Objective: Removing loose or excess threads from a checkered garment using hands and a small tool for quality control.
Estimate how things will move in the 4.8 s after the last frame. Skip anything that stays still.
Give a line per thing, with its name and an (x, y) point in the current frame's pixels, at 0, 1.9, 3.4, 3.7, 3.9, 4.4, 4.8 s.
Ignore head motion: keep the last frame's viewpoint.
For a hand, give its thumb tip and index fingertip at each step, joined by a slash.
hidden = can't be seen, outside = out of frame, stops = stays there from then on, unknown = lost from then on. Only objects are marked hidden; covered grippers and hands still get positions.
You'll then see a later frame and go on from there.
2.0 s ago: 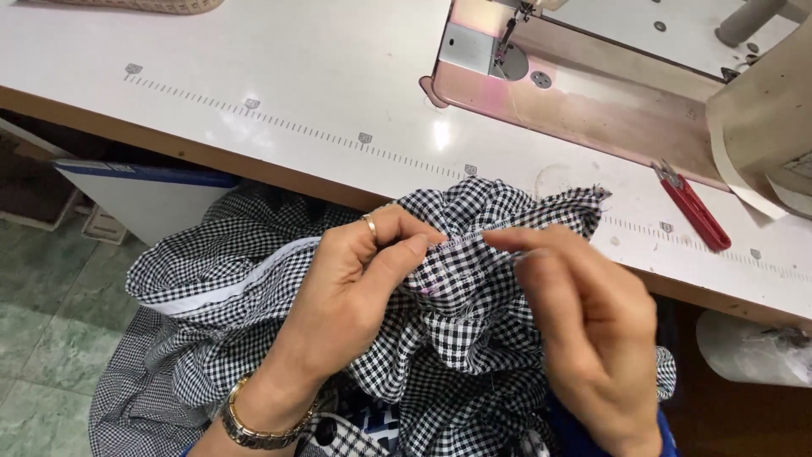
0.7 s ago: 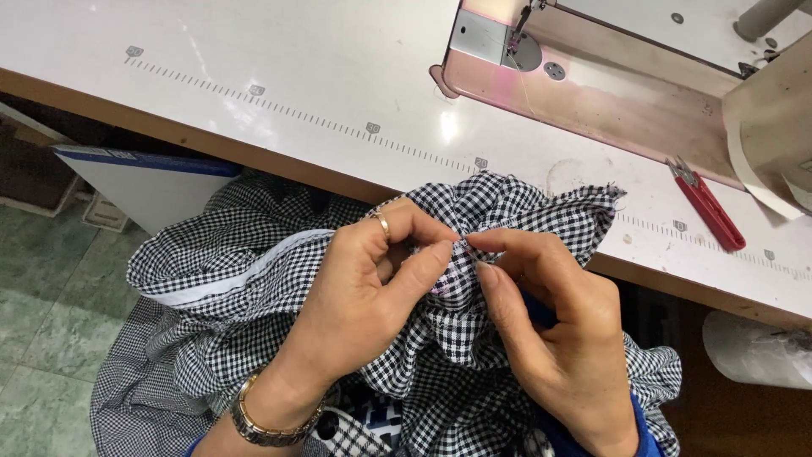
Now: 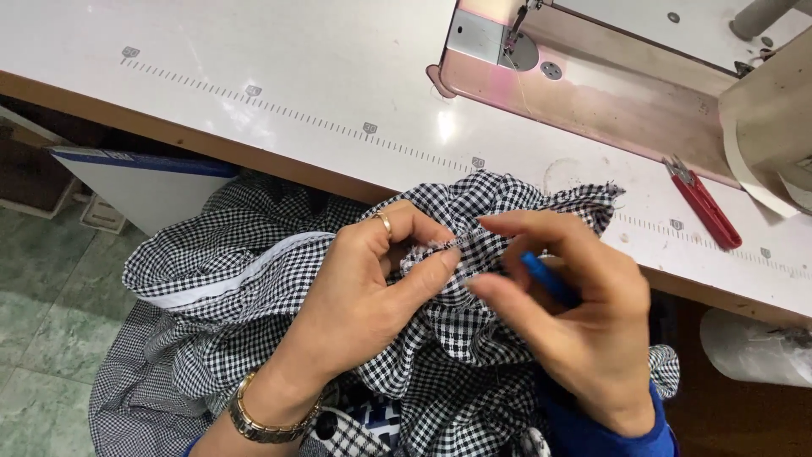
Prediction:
black and white checkered garment: (419, 317) (407, 308) (415, 295) (402, 281) (429, 297) (455, 317) (451, 313)
blue seam ripper: (546, 277) (593, 221) (567, 234) (707, 210) (649, 256) (608, 252) (626, 283)
left hand: (455, 256)/(451, 259) (776, 288)/(780, 283) unknown
right hand: (472, 277)/(490, 226) (541, 201)/(548, 202) (517, 230)/(517, 221) (646, 178)/(637, 189) (595, 231)/(583, 211) (554, 234)/(549, 241) (581, 243)/(556, 217)

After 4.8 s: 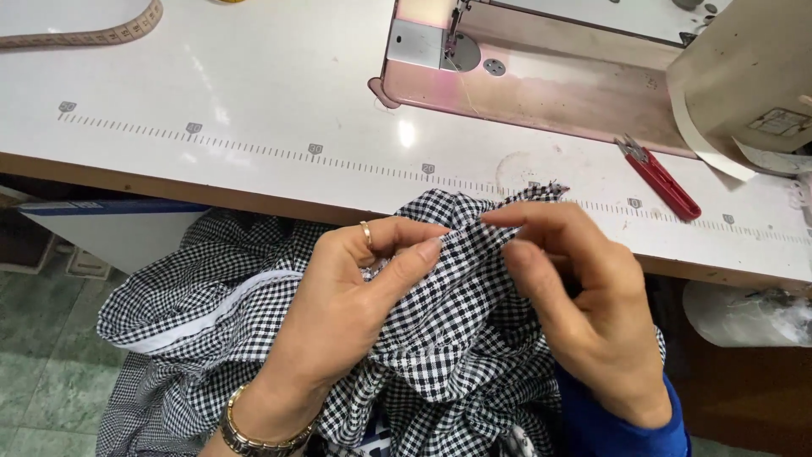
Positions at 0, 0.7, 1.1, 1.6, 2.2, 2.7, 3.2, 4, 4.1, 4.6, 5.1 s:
blue seam ripper: (565, 279) (542, 289) (541, 290) (539, 292) (540, 296) hidden hidden (573, 237) (564, 250) (520, 309) (515, 309)
left hand: (439, 247)/(452, 234) (434, 249)/(451, 234) (431, 251)/(450, 237) (431, 253)/(450, 238) (432, 256)/(449, 240) (435, 260)/(454, 245) (459, 271)/(453, 262) (453, 266)/(452, 258) (445, 262)/(441, 251) (414, 246)/(429, 255) (414, 248)/(431, 253)
right hand: (517, 244)/(493, 220) (490, 260)/(472, 229) (488, 262)/(471, 231) (488, 261)/(469, 235) (490, 262)/(470, 238) (490, 255)/(472, 244) (501, 248)/(473, 248) (593, 208)/(539, 218) (555, 224)/(516, 223) (468, 276)/(454, 250) (462, 274)/(452, 249)

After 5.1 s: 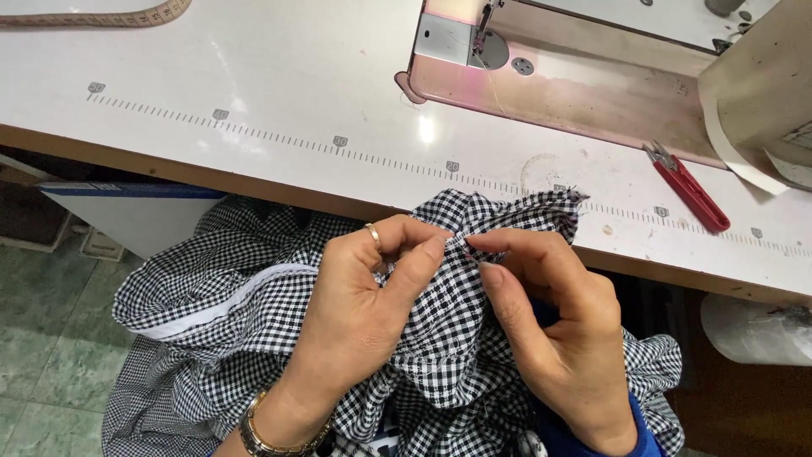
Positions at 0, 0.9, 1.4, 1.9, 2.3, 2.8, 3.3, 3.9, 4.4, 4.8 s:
left hand: (440, 241)/(456, 247) (440, 242)/(453, 255) (434, 234)/(447, 261) (445, 245)/(452, 258) (445, 245)/(455, 256) (444, 248)/(456, 257) (445, 249)/(455, 261) (449, 258)/(460, 262) (443, 248)/(459, 242) (444, 246)/(464, 238)
right hand: (488, 270)/(479, 245) (486, 272)/(477, 246) (492, 268)/(475, 249) (489, 273)/(473, 250) (489, 272)/(474, 250) (485, 274)/(474, 250) (485, 272)/(473, 251) (474, 273)/(463, 251) (531, 238)/(515, 218) (498, 267)/(482, 236)

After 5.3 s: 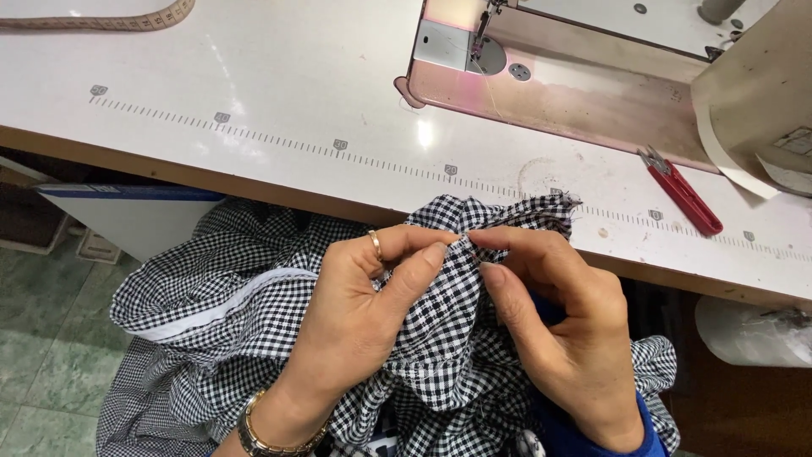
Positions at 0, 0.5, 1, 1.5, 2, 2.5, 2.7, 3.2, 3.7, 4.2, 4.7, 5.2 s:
black and white checkered garment: (409, 330) (408, 330) (411, 332) (414, 343) (414, 349) (408, 349) (411, 347) (407, 348) (409, 349) (408, 348) (408, 346) (402, 341)
blue seam ripper: (547, 307) (543, 305) (537, 302) (576, 276) (548, 290) (531, 297) (584, 209) (553, 269) (548, 264) (533, 278) (547, 266) (544, 263)
left hand: (441, 248)/(459, 241) (442, 250)/(460, 243) (451, 261)/(460, 248) (468, 277)/(468, 275) (458, 275)/(460, 268) (453, 277)/(458, 278) (449, 276)/(443, 287) (450, 266)/(464, 259) (455, 269)/(448, 250) (440, 256)/(453, 269) (438, 258)/(449, 267) (430, 250)/(446, 266)
right hand: (488, 270)/(477, 241) (487, 270)/(478, 242) (485, 264)/(473, 237) (587, 245)/(540, 248) (460, 295)/(485, 248) (490, 277)/(495, 282) (550, 231)/(543, 220) (491, 256)/(489, 262) (490, 249)/(489, 252) (470, 264)/(480, 265) (492, 245)/(504, 245) (488, 252)/(480, 226)

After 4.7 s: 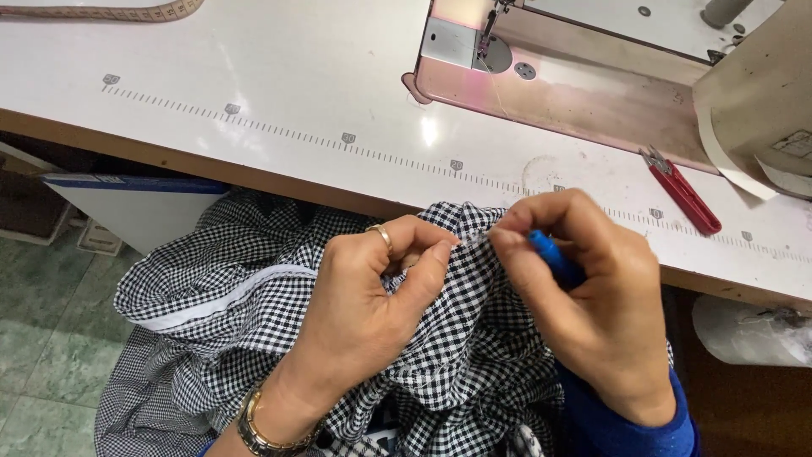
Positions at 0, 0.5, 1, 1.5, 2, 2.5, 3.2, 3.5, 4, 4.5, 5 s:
black and white checkered garment: (416, 333) (410, 328) (402, 321) (392, 318) (390, 318) (390, 320) (391, 324) (396, 326) stops
blue seam ripper: (553, 258) (550, 255) (562, 244) (520, 296) (512, 297) (511, 298) (510, 305) (499, 304) (513, 303) (526, 303) (526, 302)
left hand: (447, 247)/(457, 258) (440, 240)/(454, 257) (425, 255)/(421, 258) (410, 240)/(427, 241) (408, 239)/(428, 244) (409, 242)/(429, 246) (420, 241)/(433, 253) (427, 253)/(439, 262) (418, 243)/(435, 242) stops
right hand: (499, 237)/(511, 237) (495, 244)/(488, 218) (519, 222)/(516, 193) (470, 266)/(452, 234) (461, 265)/(446, 235) (463, 265)/(448, 235) (459, 271)/(449, 240) (451, 270)/(445, 246) (510, 244)/(496, 223) (474, 268)/(459, 238) (472, 267)/(461, 238)

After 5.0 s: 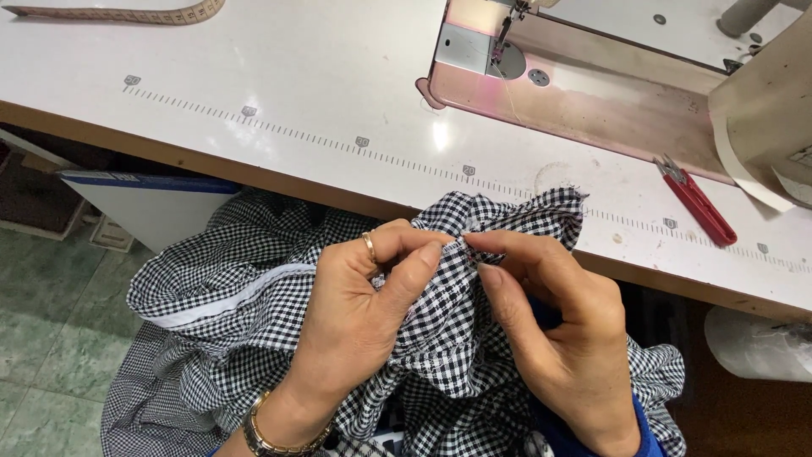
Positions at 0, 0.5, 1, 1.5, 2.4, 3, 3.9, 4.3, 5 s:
blue seam ripper: (542, 310) (540, 308) (540, 309) (537, 308) (644, 237) (546, 276) (595, 263) (578, 243) (543, 321)
left hand: (435, 248)/(453, 245) (436, 247)/(454, 246) (436, 250)/(456, 250) (441, 254)/(459, 253) (444, 264)/(441, 266) (452, 273)/(456, 278) (452, 275)/(444, 289) (435, 276)/(435, 284) (428, 268)/(449, 254)
right hand: (487, 274)/(477, 244) (486, 272)/(475, 244) (488, 270)/(476, 247) (486, 269)/(474, 248) (594, 233)/(603, 232) (470, 262)/(474, 253) (536, 246)/(537, 220) (517, 228)/(523, 235) (489, 286)/(470, 254)

